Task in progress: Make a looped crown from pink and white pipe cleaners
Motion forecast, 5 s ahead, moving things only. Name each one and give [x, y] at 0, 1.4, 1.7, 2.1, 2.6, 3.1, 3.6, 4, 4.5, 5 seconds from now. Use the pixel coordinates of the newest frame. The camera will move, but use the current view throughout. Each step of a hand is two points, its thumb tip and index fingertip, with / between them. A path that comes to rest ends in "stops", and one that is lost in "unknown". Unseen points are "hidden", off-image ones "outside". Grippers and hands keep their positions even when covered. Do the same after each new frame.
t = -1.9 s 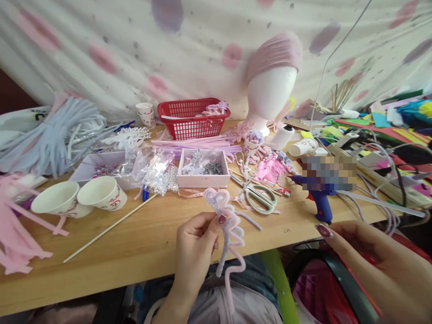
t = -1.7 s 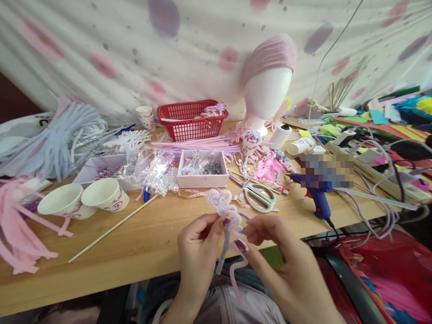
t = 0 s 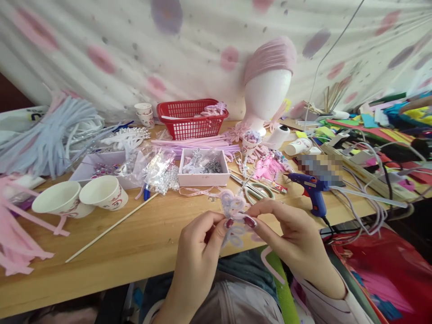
pink and white looped pipe cleaner crown: [235, 221] [237, 234] [238, 233] [241, 230] [239, 226] [240, 228] [239, 224] [237, 221] [236, 217] [232, 213]
left hand: [227, 217]/[233, 231] [235, 221]/[238, 237] [237, 220]/[239, 239] [242, 220]/[237, 244] [235, 220]/[236, 239] [237, 223]/[239, 236] [236, 216]/[234, 235] [234, 218]/[236, 234] [230, 216]/[234, 228] [226, 212]/[232, 219]
right hand: [251, 217]/[248, 218] [262, 224]/[252, 230] [263, 224]/[252, 225] [264, 224]/[252, 223] [254, 224]/[244, 225] [257, 217]/[246, 223] [256, 207]/[252, 209] [244, 208]/[243, 211] [239, 210]/[242, 209] [237, 203]/[240, 209]

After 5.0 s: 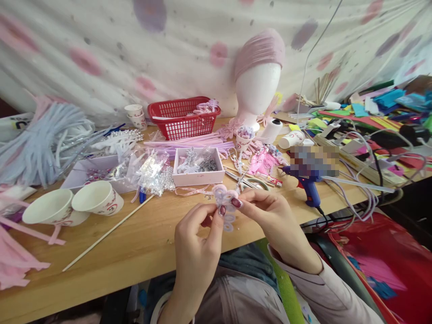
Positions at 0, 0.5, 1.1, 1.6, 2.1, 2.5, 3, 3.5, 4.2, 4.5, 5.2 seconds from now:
pink and white looped pipe cleaner crown: [227, 210] [227, 213] [229, 217] [232, 217] [236, 221] [237, 222] [238, 219] [235, 215] [232, 212] [231, 207] [228, 206]
left hand: [220, 209]/[227, 216] [222, 206]/[229, 212] [228, 211]/[231, 221] [231, 212]/[232, 225] [235, 214]/[235, 228] [238, 214]/[238, 229] [241, 212]/[236, 229] [235, 209]/[231, 231] [232, 209]/[231, 222] [225, 211]/[227, 219] [230, 211]/[232, 221]
right hand: [231, 200]/[233, 205] [235, 202]/[231, 195] [242, 211]/[240, 220] [244, 213]/[236, 213] [244, 215]/[238, 218] [246, 212]/[238, 216] [245, 207]/[239, 211] [243, 203]/[236, 204] [241, 202]/[239, 205] [241, 203]/[239, 205] [240, 203]/[242, 208]

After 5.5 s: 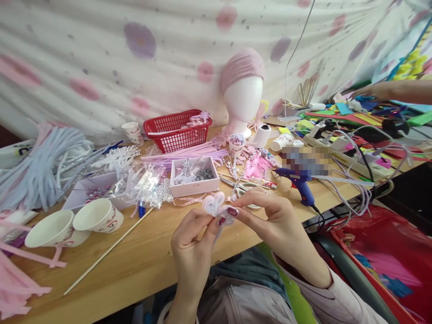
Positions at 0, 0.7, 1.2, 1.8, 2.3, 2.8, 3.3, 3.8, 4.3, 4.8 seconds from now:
pink and white looped pipe cleaner crown: [220, 211] [223, 213] [217, 213] [213, 218] [209, 218] [221, 234] [229, 240] [231, 239] [230, 236] [227, 233]
left hand: [220, 216]/[224, 220] [223, 217]/[228, 226] [215, 219]/[221, 219] [213, 222]/[221, 221] [211, 217]/[217, 222] [225, 225]/[227, 230] [231, 233]/[232, 240] [233, 235]/[234, 246] [229, 229]/[230, 241] [227, 228]/[229, 239]
right hand: [229, 208]/[228, 211] [227, 204]/[235, 209] [225, 210]/[225, 206] [222, 211]/[222, 207] [221, 214]/[220, 209] [237, 226]/[224, 220] [245, 235]/[235, 232] [245, 233]/[237, 231] [243, 230]/[236, 226] [243, 227]/[232, 226]

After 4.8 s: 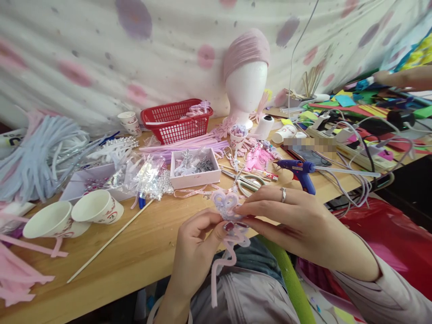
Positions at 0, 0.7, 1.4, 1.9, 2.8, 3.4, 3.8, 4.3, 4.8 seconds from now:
pink and white looped pipe cleaner crown: [230, 224] [237, 233] [248, 235] [248, 233] [247, 228] [247, 228] [241, 220] [239, 221] [237, 219]
left hand: [230, 219]/[232, 229] [242, 227]/[243, 242] [243, 235]/[249, 254] [243, 232]/[243, 255] [242, 230]/[246, 248] [242, 229]/[246, 246] [246, 225]/[243, 215] [241, 211]/[244, 219] [239, 210]/[243, 218]
right hand: [247, 218]/[236, 217] [253, 217]/[238, 206] [254, 220]/[248, 212] [252, 217]/[248, 206] [249, 215]/[246, 204] [249, 213]/[245, 206] [248, 207]/[244, 202] stops

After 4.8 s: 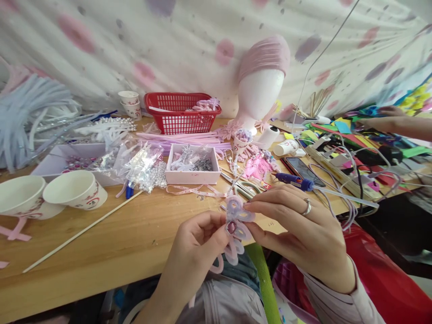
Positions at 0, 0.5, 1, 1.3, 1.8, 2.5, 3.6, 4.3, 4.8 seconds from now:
pink and white looped pipe cleaner crown: [235, 229] [231, 231] [234, 234] [237, 236] [238, 239] [238, 239] [229, 222] [226, 222] [223, 222]
left hand: [239, 220]/[240, 228] [239, 222]/[239, 231] [245, 228]/[242, 244] [246, 232]/[245, 240] [253, 235]/[247, 240] [254, 234]/[249, 240] [234, 221]/[233, 231] [231, 214]/[230, 217] [227, 217]/[228, 212]
right hand: [248, 218]/[243, 212] [242, 216]/[240, 211] [246, 221]/[246, 213] [247, 222]/[247, 215] [249, 225]/[248, 219] [250, 224]/[247, 220] [239, 210]/[237, 221] [237, 211]/[235, 214] [236, 217]/[230, 211]

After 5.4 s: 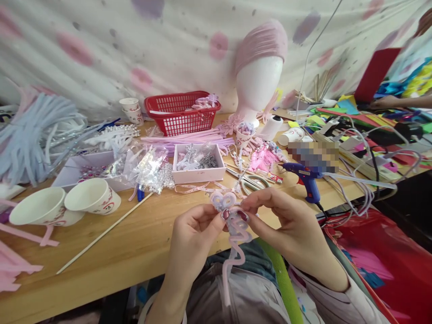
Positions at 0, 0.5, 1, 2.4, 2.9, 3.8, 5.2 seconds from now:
pink and white looped pipe cleaner crown: [233, 219] [229, 211] [232, 209] [253, 192] [260, 191] [240, 184] [244, 177]
left hand: [230, 211]/[232, 212] [224, 206]/[223, 204] [228, 211]/[222, 214] [145, 215]/[145, 213] [161, 201]/[159, 224] [191, 186]/[191, 191] [225, 198]/[200, 194]
right hand: [244, 211]/[243, 207] [237, 214]/[236, 213] [237, 218]/[234, 220] [274, 196]/[264, 199] [274, 194]/[275, 194] [240, 197]/[244, 193] [236, 192]/[237, 188]

